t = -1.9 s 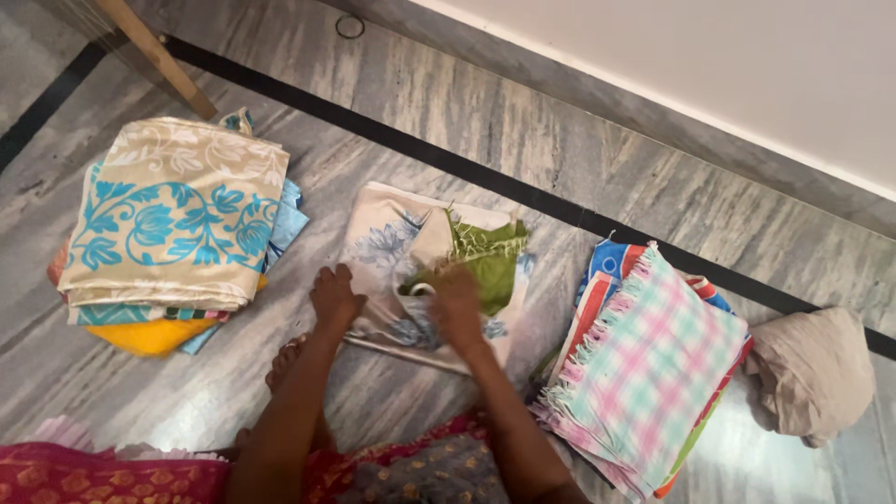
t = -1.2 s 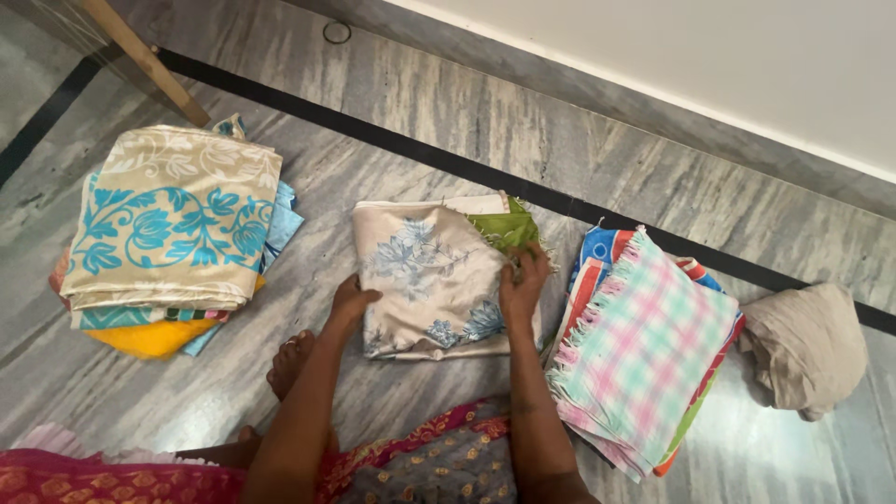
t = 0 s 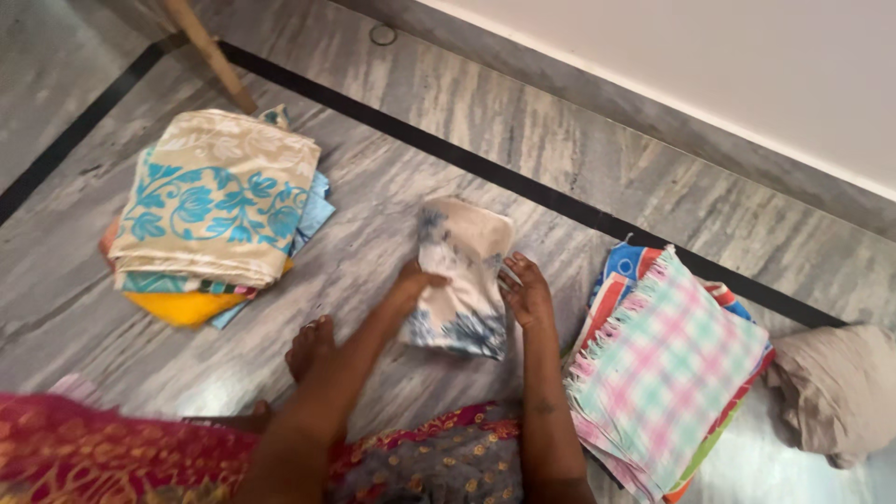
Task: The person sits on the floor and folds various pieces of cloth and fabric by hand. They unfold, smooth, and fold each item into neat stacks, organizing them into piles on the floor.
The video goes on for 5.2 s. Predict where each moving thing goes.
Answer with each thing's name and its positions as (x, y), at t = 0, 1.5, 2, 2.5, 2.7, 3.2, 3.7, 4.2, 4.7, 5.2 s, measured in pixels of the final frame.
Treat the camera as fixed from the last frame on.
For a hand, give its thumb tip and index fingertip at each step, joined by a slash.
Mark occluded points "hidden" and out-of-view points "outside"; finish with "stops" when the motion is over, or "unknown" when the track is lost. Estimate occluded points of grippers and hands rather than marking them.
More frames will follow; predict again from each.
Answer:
beige cloth with blue-grey flowers: (459, 277) (172, 275) (172, 275) (172, 275) (172, 275) (172, 275) hidden hidden hidden hidden
pink and green checked towel: (665, 371) (653, 375) (662, 381) (470, 496) (480, 435) (264, 174) (227, 240) stops
dark striped towel: hidden hidden (662, 443) (662, 443) (662, 443) (662, 443) (662, 443) (662, 443) (687, 472) outside
left hand: (449, 277)/(440, 253) (519, 430)/(555, 402) (515, 419)/(561, 381) (440, 406)/(457, 375) (410, 402)/(441, 386) (184, 207)/(201, 192) (332, 285)/(338, 256) (454, 416)/(473, 398) (467, 412)/(485, 395) (488, 412)/(522, 356)
right hand: (517, 267)/(515, 257) (662, 437)/(694, 447) (669, 403)/(683, 374) (550, 480)/(526, 423) (571, 441)/(546, 393) (434, 185)/(413, 164) (483, 276)/(478, 256) (568, 407)/(599, 372) (570, 415)/(568, 387) (648, 386)/(644, 364)

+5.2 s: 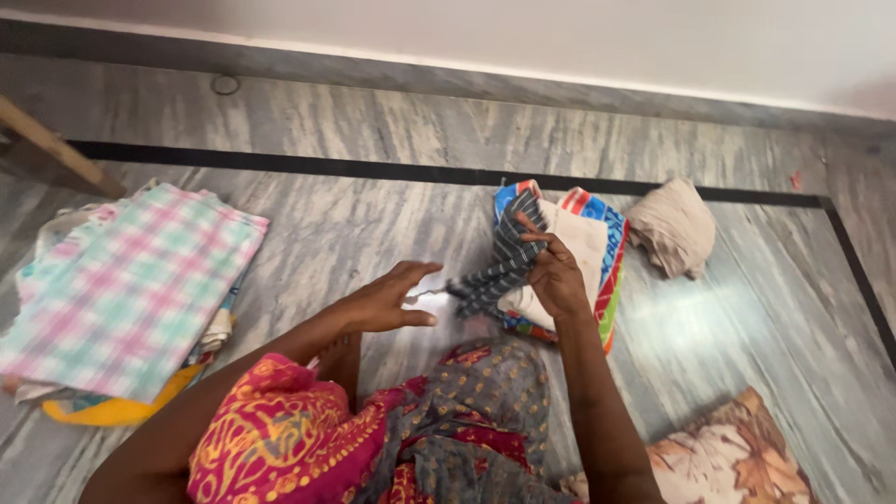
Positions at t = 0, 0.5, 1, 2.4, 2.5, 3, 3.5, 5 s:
dark striped towel: (507, 259) (392, 299) (384, 253) (280, 241) (277, 187) (339, 157) (355, 212) (392, 221)
left hand: (433, 321)/(441, 271) (422, 290)/(419, 284) (316, 194)/(320, 183) (149, 202)/(147, 199) (116, 158)/(111, 148) (175, 241)/(176, 231) (218, 289)/(211, 286) (384, 308)/(377, 287)
right hand: (536, 255)/(527, 241) (440, 267)/(432, 236) (466, 214)/(446, 194) (431, 218)/(425, 209) (440, 172)/(435, 160) (507, 203)/(499, 192) (470, 246)/(470, 234) (475, 239)/(483, 217)

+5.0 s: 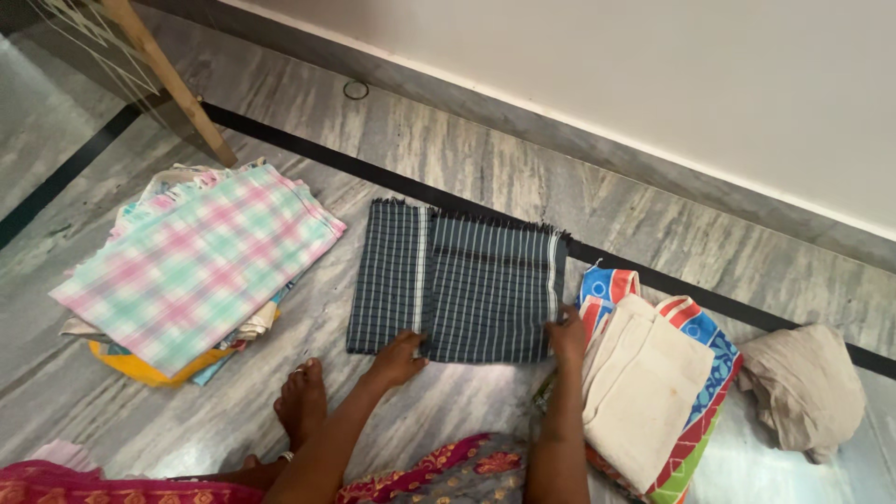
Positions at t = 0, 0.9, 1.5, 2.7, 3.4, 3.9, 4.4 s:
dark striped towel: (459, 284) (457, 293) (404, 287) (399, 285) (189, 280) (175, 290) (175, 290)
cream towel: (644, 389) (644, 389) (644, 389) (644, 389) (644, 389) (644, 389) (616, 350)
left hand: (425, 363)/(426, 336) (532, 315)/(530, 312) (338, 317)/(308, 303) (388, 320)/(379, 316) (221, 235)/(203, 217) (460, 361)/(471, 342) (496, 409)/(517, 340)
right hand: (546, 320)/(562, 299) (591, 296)/(588, 288) (505, 314)/(504, 304) (493, 337)/(494, 324) (538, 382)/(539, 359) (582, 406)/(590, 375) (658, 354)/(670, 321)

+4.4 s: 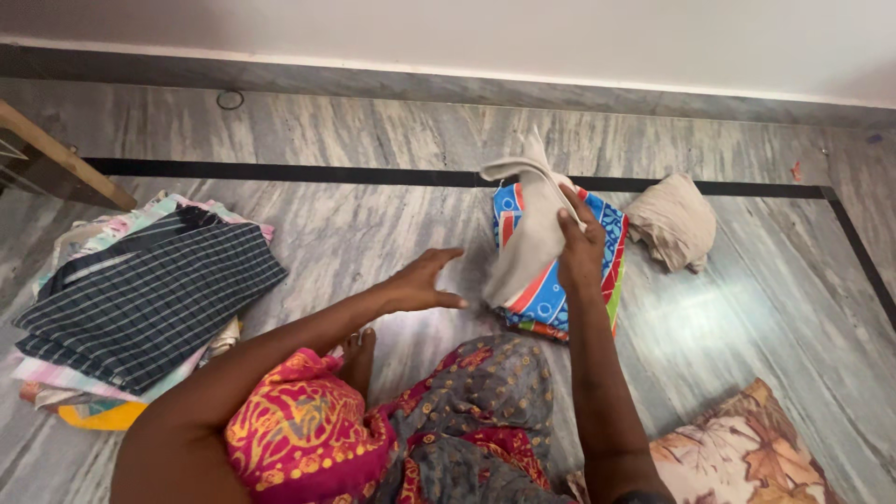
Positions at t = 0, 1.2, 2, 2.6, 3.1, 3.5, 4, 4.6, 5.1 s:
cream towel: (532, 224) (415, 181) (415, 270) (412, 275) (426, 279) (429, 277) (416, 277) (389, 285) (363, 293)
left hand: (461, 305)/(459, 251) (229, 253)/(225, 239) (378, 299)/(387, 287) (357, 344)/(363, 337) (358, 341)/(367, 335) (361, 341)/(365, 336) (361, 341)/(365, 334) (353, 335)/(346, 311) (340, 294)/(337, 275)
right hand: (559, 213)/(560, 188) (571, 149)/(564, 128) (426, 300)/(424, 290) (405, 293)/(418, 263) (485, 323)/(492, 319) (478, 297)/(494, 286) (463, 265)/(461, 247) (417, 308)/(443, 278) (386, 286)/(394, 263)

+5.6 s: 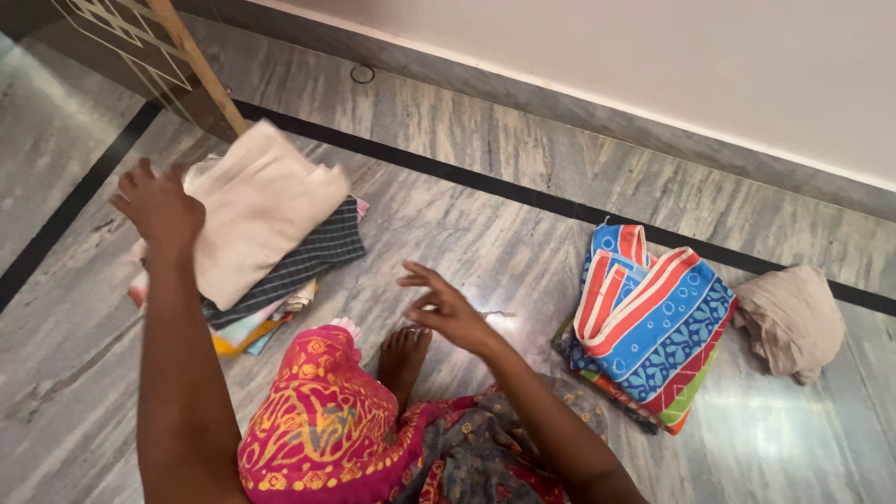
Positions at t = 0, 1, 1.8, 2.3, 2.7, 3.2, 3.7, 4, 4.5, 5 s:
blue, orange and red patterned towel: (648, 325) (628, 316) (573, 185) (533, 179) (486, 287) (468, 285) (434, 283) (447, 279) (478, 299) (474, 293)
left hand: (201, 204)/(206, 164) (337, 226)/(333, 201) (432, 298)/(439, 278) (333, 171)/(331, 159) (350, 314)/(362, 302) (331, 332)/(338, 325) (325, 325)/(328, 322) (387, 272)/(394, 267) (426, 347)/(440, 309) (429, 352)/(426, 296)
right hand: (412, 314)/(413, 264) (658, 285)/(658, 270) (857, 140)/(843, 101) (810, 142)/(802, 120) (640, 335)/(629, 326) (612, 296)/(606, 293) (434, 350)/(432, 325) (458, 329)/(453, 323) (527, 305)/(524, 306) (488, 314)/(503, 298)

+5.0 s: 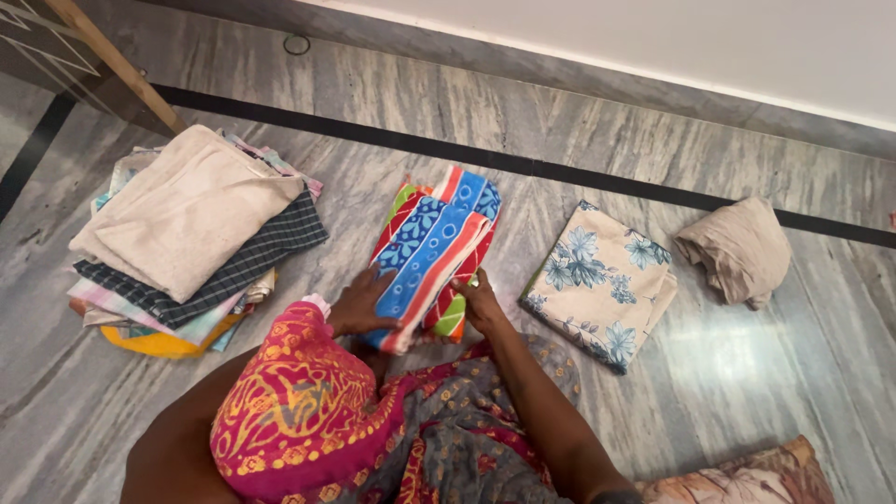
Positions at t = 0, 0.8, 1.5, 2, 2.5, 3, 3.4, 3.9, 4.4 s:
cream towel: (186, 210) (186, 210) (186, 210) (186, 210) (174, 194) (272, 213) (406, 307) (614, 199) (585, 267)
blue, orange and red patterned towel: (434, 262) (419, 279) (517, 218) (597, 256) (594, 265) stops
left hand: (398, 327)/(390, 273) (396, 277)/(412, 260) (382, 265)/(390, 259) (338, 261)/(337, 246) (225, 234)/(215, 200) (263, 196)/(271, 181) (395, 257)/(402, 254) (356, 239)/(362, 236) (258, 269)/(239, 234)
right hand: (453, 283)/(468, 265) (445, 308)/(433, 284) (545, 255)/(551, 234) (557, 250)/(564, 232) (443, 315)/(439, 292) (428, 295)/(442, 246) (446, 312)/(442, 269) (619, 269)/(627, 227) (467, 303)/(463, 278)

